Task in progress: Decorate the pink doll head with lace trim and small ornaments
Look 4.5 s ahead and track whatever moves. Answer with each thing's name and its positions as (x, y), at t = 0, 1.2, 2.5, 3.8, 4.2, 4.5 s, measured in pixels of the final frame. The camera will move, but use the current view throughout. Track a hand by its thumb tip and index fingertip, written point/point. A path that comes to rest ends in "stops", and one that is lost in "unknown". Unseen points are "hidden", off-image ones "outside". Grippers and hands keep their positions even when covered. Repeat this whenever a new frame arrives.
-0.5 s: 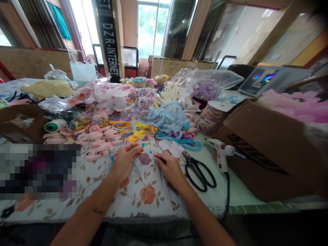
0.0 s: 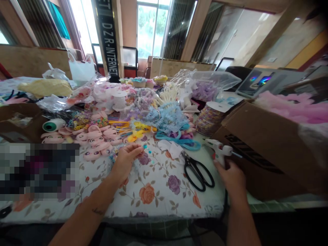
white hot glue gun: (220, 150) (170, 172) (170, 172) (222, 152) stops
right hand: (215, 160)/(220, 160) (157, 180)/(157, 188) (157, 179)/(156, 177) (174, 166)/(171, 167) (155, 161)/(154, 162) (156, 161)/(155, 162)

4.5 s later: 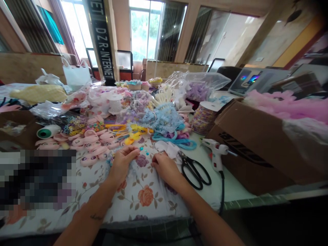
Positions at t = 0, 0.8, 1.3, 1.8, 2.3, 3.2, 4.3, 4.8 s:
right hand: (154, 163)/(153, 163) (144, 147)/(145, 151) (142, 149)/(143, 151) (143, 149)/(144, 152) (143, 148)/(144, 152) (144, 149)/(144, 151) (146, 153)/(146, 154) (144, 151)/(144, 151)

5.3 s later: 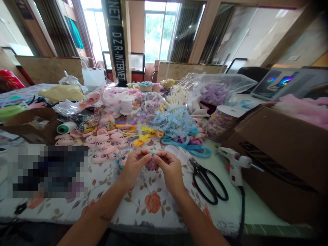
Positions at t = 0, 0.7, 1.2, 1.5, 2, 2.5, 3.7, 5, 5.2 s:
white hot glue gun: (235, 161) (235, 161) (257, 172) (187, 179) (179, 177) (179, 177) (180, 177) (241, 165) (240, 164)
small teal ornament: (153, 154) (152, 155) (149, 152) (149, 152) (152, 155) (153, 155) (153, 155) (137, 145) (96, 146)
left hand: (152, 154)/(151, 155) (151, 154)/(150, 155) (149, 151)/(147, 153) (149, 150)/(147, 153) (153, 153)/(151, 156) (153, 153)/(151, 157) (152, 154)/(151, 156) (134, 145)/(133, 145) (93, 149)/(92, 149)
right hand: (154, 155)/(156, 156) (244, 179)/(253, 174) (235, 172)/(232, 176) (175, 187)/(171, 187) (167, 186)/(168, 199) (167, 187)/(169, 202) (166, 186)/(166, 191) (238, 180)/(239, 176) (195, 174)/(192, 170)

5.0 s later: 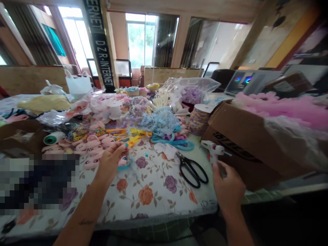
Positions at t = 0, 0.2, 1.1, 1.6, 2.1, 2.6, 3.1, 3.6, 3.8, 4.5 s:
pink doll head with blue lace trim: (121, 161) (121, 161) (117, 162) (117, 163) (132, 149) stops
small teal ornament: (127, 145) (88, 150) (112, 170) (114, 173) (126, 164) (136, 157) hidden hidden hidden hidden
left hand: (124, 145)/(123, 145) (85, 153)/(85, 153) (110, 171)/(108, 169) (113, 173)/(110, 173) unknown
right hand: (212, 163)/(214, 160) (178, 163)/(176, 161) (123, 163)/(125, 155) (124, 164)/(123, 150) (138, 151)/(140, 139) (141, 149)/(142, 142) (142, 148)/(143, 142) (142, 148)/(145, 142) (141, 149)/(144, 142) (141, 150)/(142, 143)

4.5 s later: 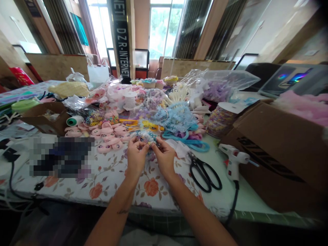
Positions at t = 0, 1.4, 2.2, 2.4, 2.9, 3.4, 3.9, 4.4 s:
right hand: (152, 143)/(154, 137) (153, 143)/(157, 137) (152, 144)/(157, 139) (152, 144)/(156, 139) (155, 142)/(160, 138) (154, 142)/(160, 138) (153, 143)/(158, 140) (159, 141)/(164, 140)

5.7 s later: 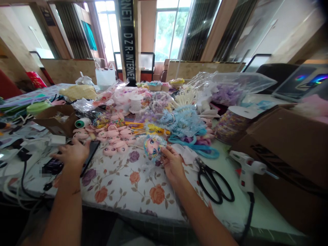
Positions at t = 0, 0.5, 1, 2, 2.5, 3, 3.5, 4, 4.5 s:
left hand: (89, 139)/(75, 142) (92, 137)/(80, 138) (89, 136)/(75, 139) (91, 137)/(75, 139) (86, 137)/(71, 141) (150, 149)/(145, 136) (157, 153)/(155, 140) stops

